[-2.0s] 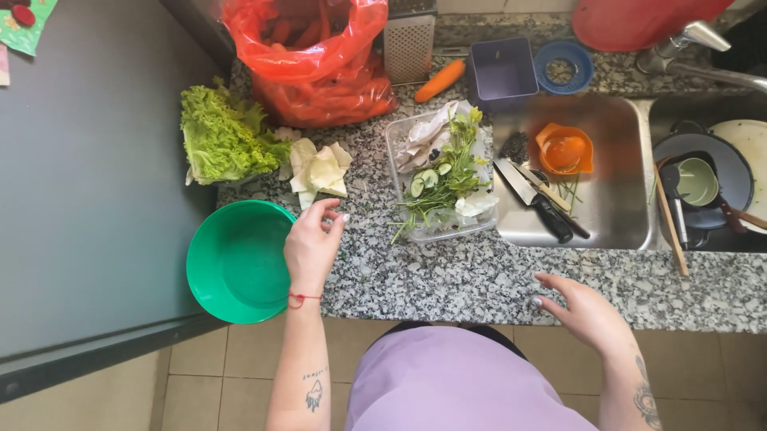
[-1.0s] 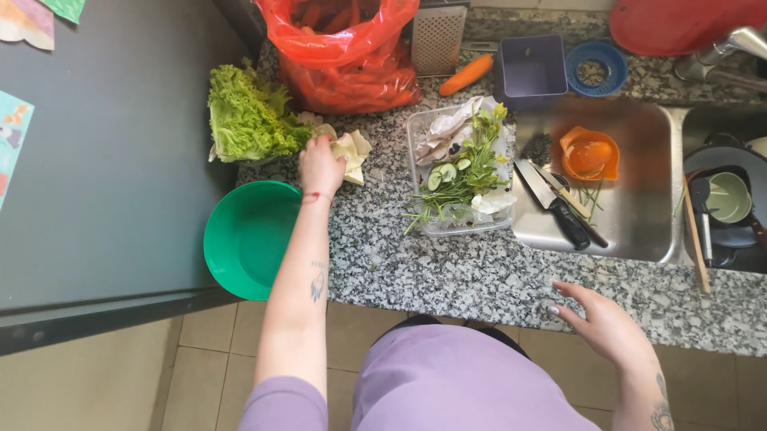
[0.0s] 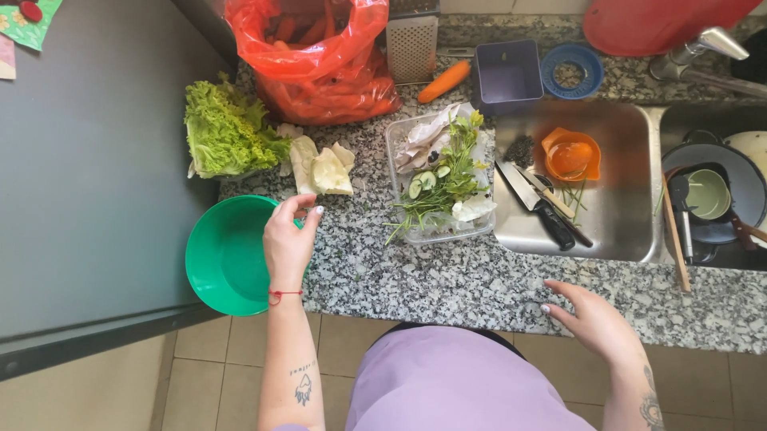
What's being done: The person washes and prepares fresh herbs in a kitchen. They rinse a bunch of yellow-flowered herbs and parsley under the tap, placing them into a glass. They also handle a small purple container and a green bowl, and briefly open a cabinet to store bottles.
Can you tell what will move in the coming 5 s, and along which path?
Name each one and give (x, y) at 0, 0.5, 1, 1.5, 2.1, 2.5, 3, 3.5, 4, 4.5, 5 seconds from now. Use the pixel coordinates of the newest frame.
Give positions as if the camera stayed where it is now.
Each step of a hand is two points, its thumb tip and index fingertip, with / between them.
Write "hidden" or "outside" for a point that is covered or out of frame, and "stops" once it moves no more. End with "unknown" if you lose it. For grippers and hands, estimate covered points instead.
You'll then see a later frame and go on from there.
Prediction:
left hand: (317, 209)/(315, 200) (323, 210)/(323, 202) (322, 210)/(323, 203) (291, 190)/(287, 175) (361, 177)/(354, 157) (420, 229)/(431, 205) (582, 312)/(589, 283) outside outside outside outside
right hand: (545, 306)/(546, 282) (550, 311)/(549, 287) (553, 314)/(551, 290) (551, 312)/(549, 287) (553, 319)/(553, 297) (556, 340)/(559, 316) (683, 420)/(684, 392) outside outside outside outside

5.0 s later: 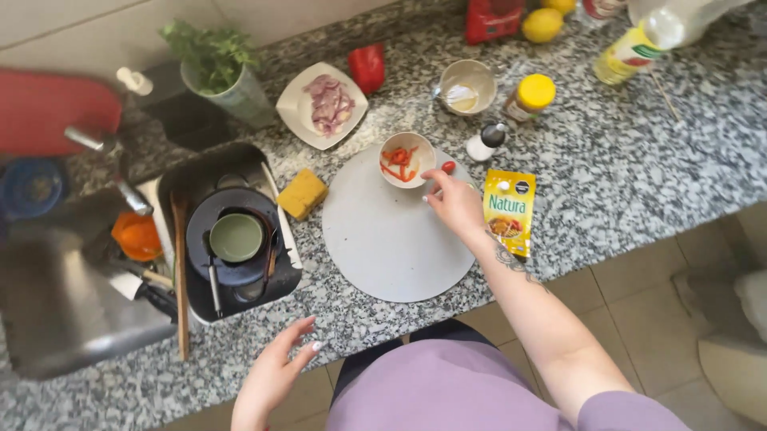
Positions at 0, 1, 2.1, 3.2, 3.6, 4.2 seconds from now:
small bowl of red pepper strips: (407, 159) (407, 159) (405, 109) stops
left hand: (315, 343)/(314, 317) (358, 285)/(357, 262) (298, 391)/(294, 367) (373, 313)/(369, 289) (365, 323)/(359, 296) (342, 351)/(335, 325)
right hand: (429, 196)/(424, 180) (590, 272)/(598, 258) (419, 140)/(412, 130) (541, 263)/(537, 248) (540, 242)/(541, 228) (503, 187)/(508, 185)

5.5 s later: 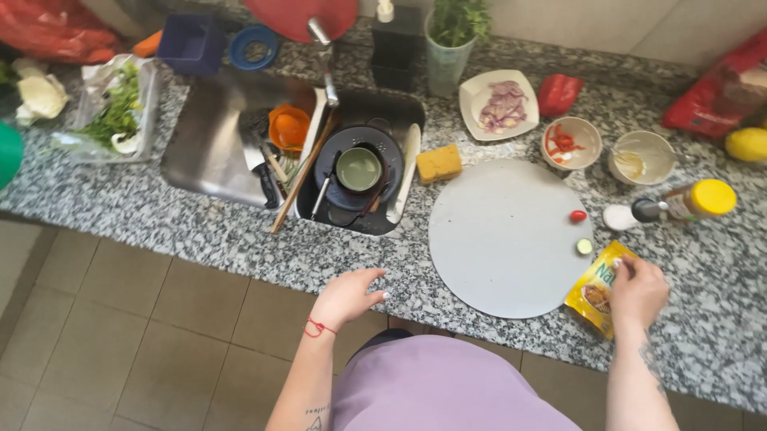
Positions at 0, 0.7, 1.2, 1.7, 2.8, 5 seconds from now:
yellow Natura pouch: (602, 289) (611, 286) (639, 301) (664, 299) stops
left hand: (383, 293)/(384, 272) (429, 260)/(426, 240) (447, 268)/(448, 253) (470, 283)/(477, 274) outside unknown
right hand: (624, 263)/(626, 259) (598, 313)/(643, 320) (658, 333)/(676, 332) (673, 379)/(702, 377) outside outside

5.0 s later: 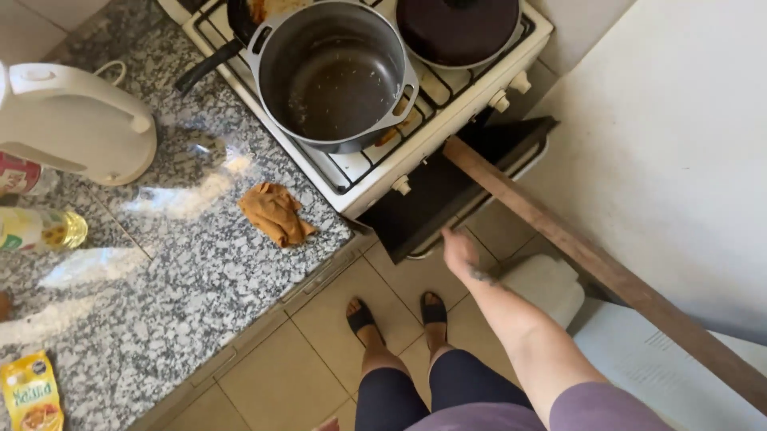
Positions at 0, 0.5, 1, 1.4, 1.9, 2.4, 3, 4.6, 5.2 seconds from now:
oven door: (461, 192) (467, 194) (447, 160) (481, 121) (481, 121) hidden hidden hidden hidden
oil bottle with yellow cap: (30, 229) (30, 229) (30, 229) (30, 229) (30, 229) (19, 203) outside outside outside
clear bottle with red cap and label: (19, 175) (19, 175) (19, 175) (19, 175) (19, 175) (19, 175) (19, 175) outside outside
right hand: (445, 239)/(446, 235) (450, 253)/(452, 230) (413, 211)/(415, 182) (379, 300)/(373, 295) (117, 424)/(105, 419) outside outside outside outside

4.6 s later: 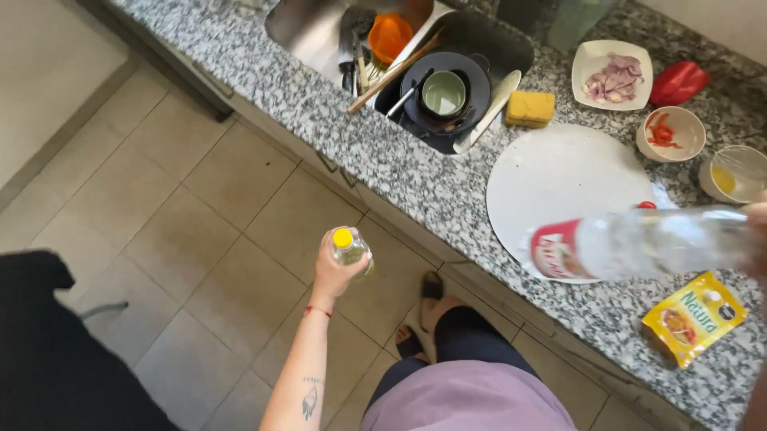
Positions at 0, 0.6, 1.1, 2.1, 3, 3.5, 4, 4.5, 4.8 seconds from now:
oil bottle with yellow cap: (350, 250) (350, 222) (302, 360) (275, 321) (384, 270) hidden hidden hidden hidden
clear bottle with red cap and label: (641, 244) (397, 171) (300, 234) hidden hidden hidden hidden hidden hidden
white cabinet door: (407, 230) (368, 213) (373, 293) (390, 320) (390, 320) (390, 320) (390, 320) (379, 322) (374, 296)
left hand: (367, 257)/(350, 231) (341, 224)/(351, 198) (272, 358)/(293, 337) (273, 316)/(274, 323) (335, 243)/(359, 196) (353, 208)/(383, 187) (351, 214)/(381, 191) (300, 273)/(334, 249) (282, 335)/(303, 307)
right hand: (746, 234)/(744, 213) (398, 167)/(417, 168) (288, 239)/(302, 238) (434, 244)/(450, 232) (343, 252)/(362, 230) (387, 233)/(399, 229) (362, 250)/(368, 249) (338, 377)/(325, 358) (331, 310)/(329, 310)

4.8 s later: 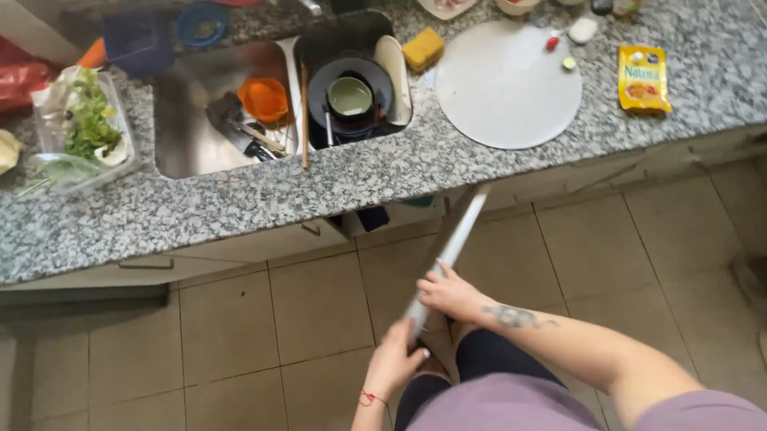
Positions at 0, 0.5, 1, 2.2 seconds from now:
small bowl of red pepper strips: (516, 4) (516, 4) (516, 4) (559, 100)
white cabinet door: (443, 263) (390, 230) hidden hidden
square white dish of sliced onion: (447, 5) (447, 5) (447, 5) outside
left hand: (424, 353)/(412, 320) (340, 269)/(327, 254) (351, 191)/(350, 189) (428, 1)/(424, 6)
right hand: (431, 301)/(430, 302) (496, 147)/(491, 138) (546, 18)/outside (581, 106)/(578, 97)

